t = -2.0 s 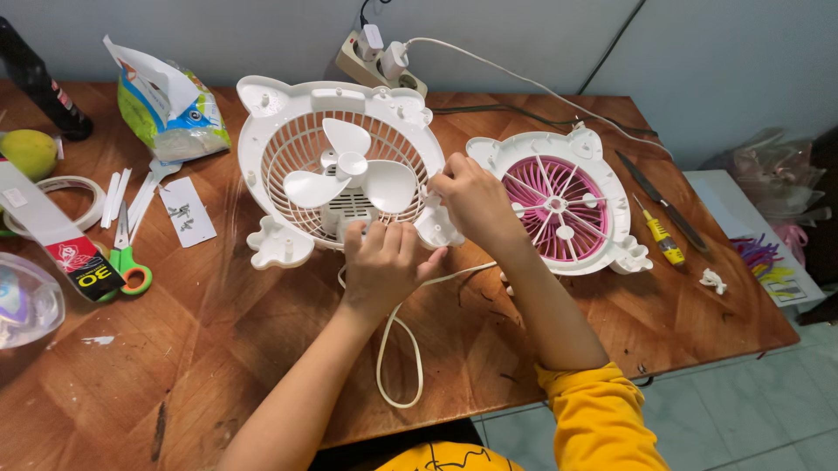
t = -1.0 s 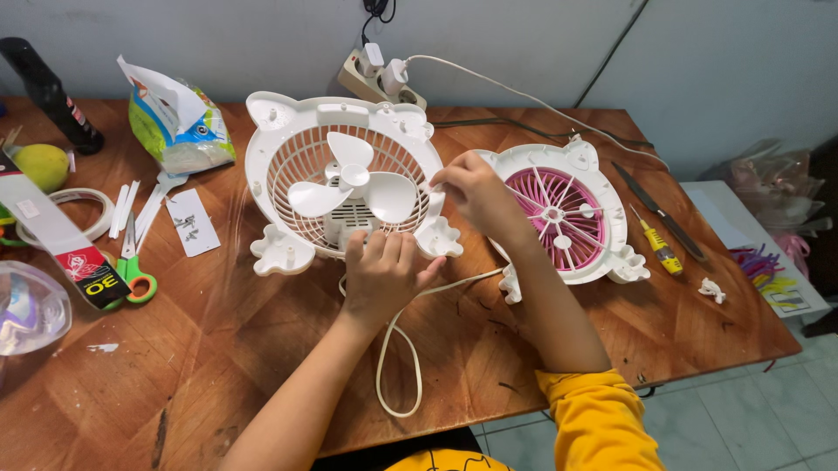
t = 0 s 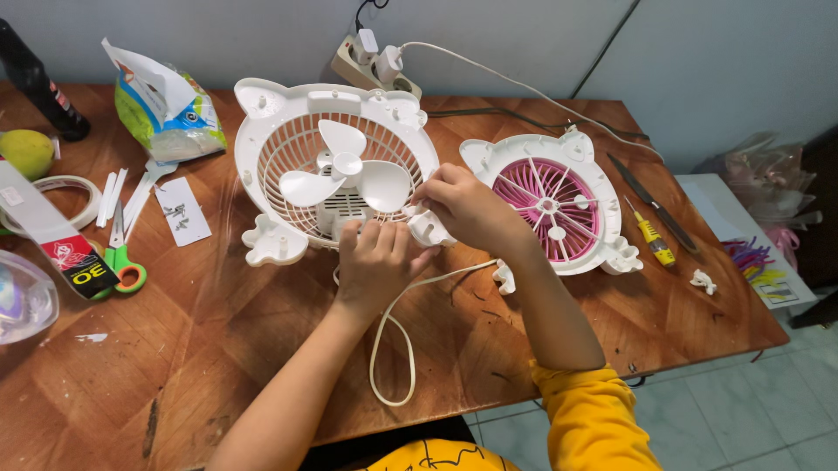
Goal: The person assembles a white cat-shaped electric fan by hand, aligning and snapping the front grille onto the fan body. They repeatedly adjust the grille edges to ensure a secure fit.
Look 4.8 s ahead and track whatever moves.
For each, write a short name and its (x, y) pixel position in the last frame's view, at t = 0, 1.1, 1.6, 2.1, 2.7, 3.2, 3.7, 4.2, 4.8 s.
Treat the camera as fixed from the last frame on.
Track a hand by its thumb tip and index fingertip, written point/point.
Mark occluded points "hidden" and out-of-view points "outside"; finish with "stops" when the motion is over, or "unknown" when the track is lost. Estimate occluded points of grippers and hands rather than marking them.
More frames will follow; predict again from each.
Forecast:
crumpled white cleaning tissue: (416, 213) hidden (434, 229) (431, 231) (422, 237) (410, 223) (422, 219) (426, 227) (435, 229)
right hand: (426, 208)/(417, 200) (442, 207)/(438, 201) (442, 230)/(443, 226) (442, 240)/(441, 239) (423, 238)/(417, 233) (417, 240)/(400, 207) (415, 226)/(407, 198) (427, 222)/(421, 214) (445, 237)/(441, 232)

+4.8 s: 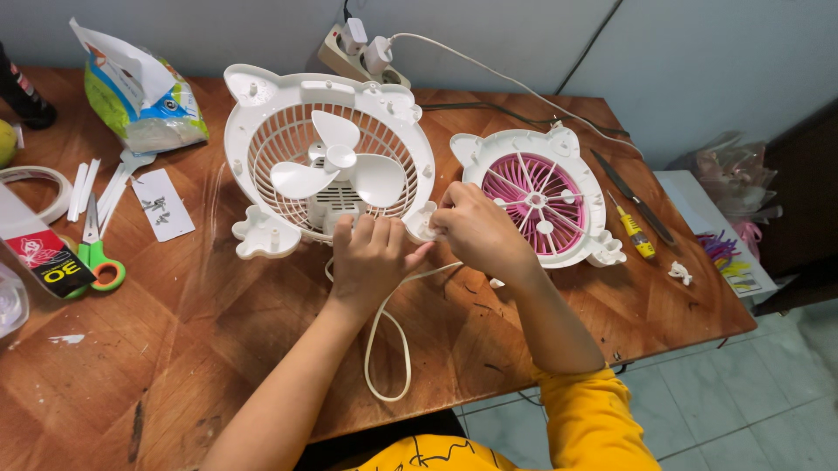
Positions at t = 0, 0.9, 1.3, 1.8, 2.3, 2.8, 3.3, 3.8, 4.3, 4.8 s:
crumpled white cleaning tissue: (429, 224) (422, 220) (422, 225) (419, 194) (410, 203) (405, 217) (411, 216) (403, 202) (440, 169) (425, 187)
left hand: (428, 244)/(393, 232) (425, 246)/(393, 228) (426, 246)/(394, 229) (430, 243)/(396, 208) (416, 232)/(393, 208) (388, 214)/(394, 207) (397, 219)/(399, 204) (390, 213)/(384, 198) (418, 231)/(392, 203) (423, 238)/(388, 237)
right hand: (440, 232)/(435, 226) (423, 217)/(421, 204) (426, 230)/(417, 210) (428, 200)/(416, 182) (417, 199)/(409, 179) (422, 212)/(411, 212) (422, 213)/(414, 203) (414, 194)/(406, 181) (448, 168)/(440, 154) (433, 182)/(422, 176)

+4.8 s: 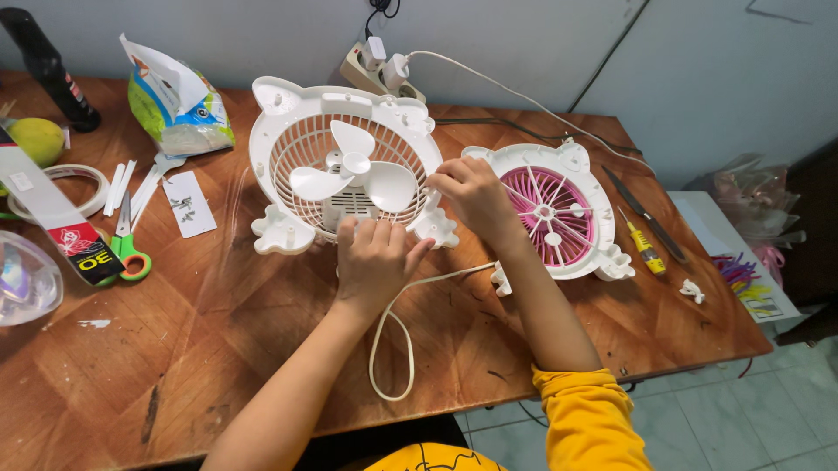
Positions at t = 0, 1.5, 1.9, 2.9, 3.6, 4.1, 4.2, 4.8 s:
crumpled white cleaning tissue: (433, 194) (435, 201) (437, 202) (429, 229) (433, 211) (420, 232) stops
left hand: (430, 242)/(396, 240) (434, 245)/(396, 244) (433, 245)/(396, 246) (431, 247)/(393, 245) (431, 247)/(394, 246) (422, 247)/(396, 242) (424, 248)/(397, 240) (425, 248)/(401, 213)
right hand: (442, 190)/(431, 183) (445, 200)/(436, 197) (451, 196)/(440, 194) (436, 216)/(426, 218) (442, 211)/(433, 210) (425, 232)/(420, 220) stops

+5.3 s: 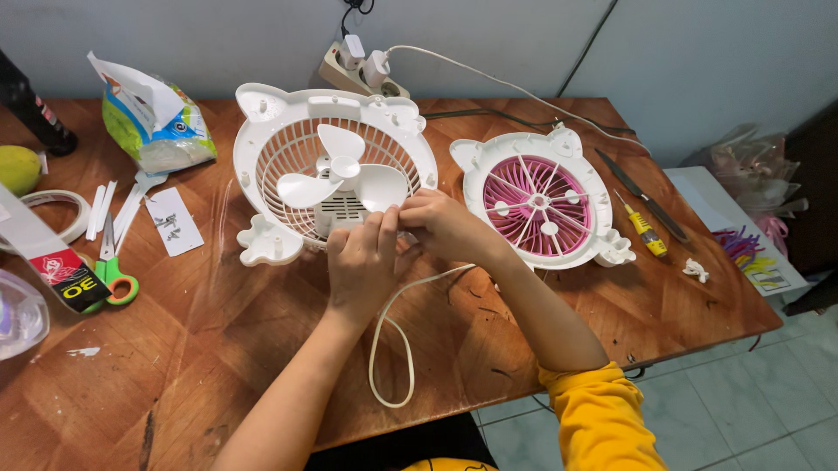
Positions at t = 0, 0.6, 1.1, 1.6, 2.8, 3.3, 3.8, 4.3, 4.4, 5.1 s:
crumpled white cleaning tissue: (419, 223) (427, 214) (428, 210) (428, 201) (428, 205) (423, 233) (428, 204) (422, 231) (426, 223) (429, 234)
left hand: (421, 245)/(391, 210) (427, 248)/(392, 240) (428, 246)/(390, 249) (430, 247)/(391, 248) stops
right hand: (409, 235)/(394, 227) (430, 204)/(423, 202) (433, 202)/(424, 203) (439, 198)/(428, 194) (437, 203)/(428, 198) (427, 237)/(418, 223) (440, 198)/(430, 194) (427, 234)/(418, 223) (433, 208)/(419, 207) (432, 230)/(420, 228)

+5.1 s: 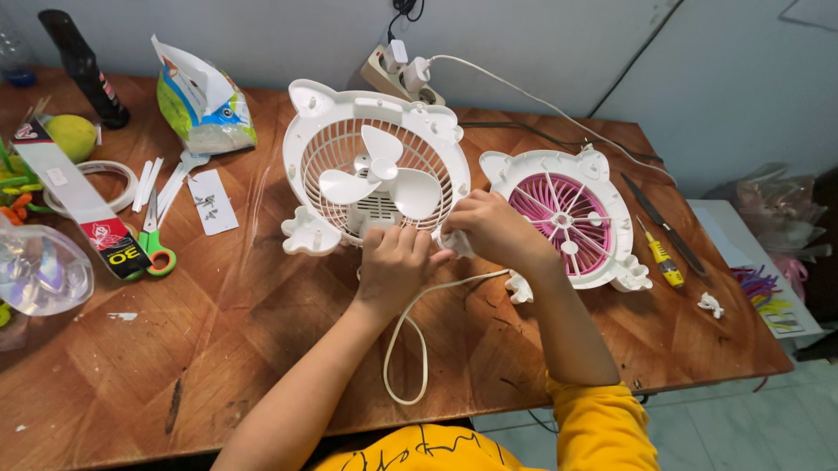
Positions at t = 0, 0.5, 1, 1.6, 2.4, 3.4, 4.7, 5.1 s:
crumpled white cleaning tissue: (454, 241) (459, 211) (456, 212) (457, 214) (456, 230) (456, 218) (446, 242) (454, 220)
right hand: (458, 237)/(446, 234) (468, 211)/(460, 204) (467, 210)/(461, 206) (463, 209)/(458, 206) (461, 218)/(453, 219) (463, 218)/(453, 215) (448, 248)/(441, 234) (466, 209)/(454, 206)

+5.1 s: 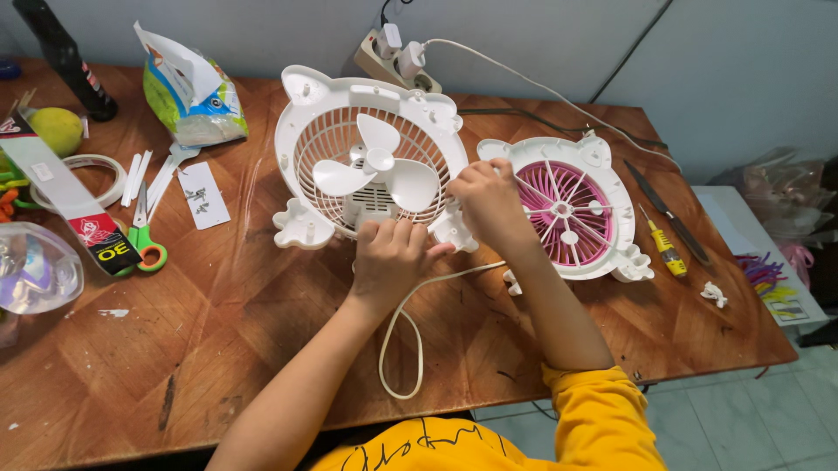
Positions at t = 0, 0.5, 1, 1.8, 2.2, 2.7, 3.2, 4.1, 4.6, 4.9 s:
crumpled white cleaning tissue: (453, 208) (454, 208) (447, 227) (454, 211) (445, 232) (458, 208) (445, 230) (446, 233) (458, 204) (446, 228)
right hand: (466, 197)/(453, 194) (465, 198)/(453, 196) (454, 213)/(446, 208) (463, 202)/(453, 201) (453, 232)/(443, 222) (467, 204)/(457, 198) (459, 212)/(450, 208) (437, 255)/(445, 223) (468, 193)/(457, 189) (461, 210)/(451, 205)

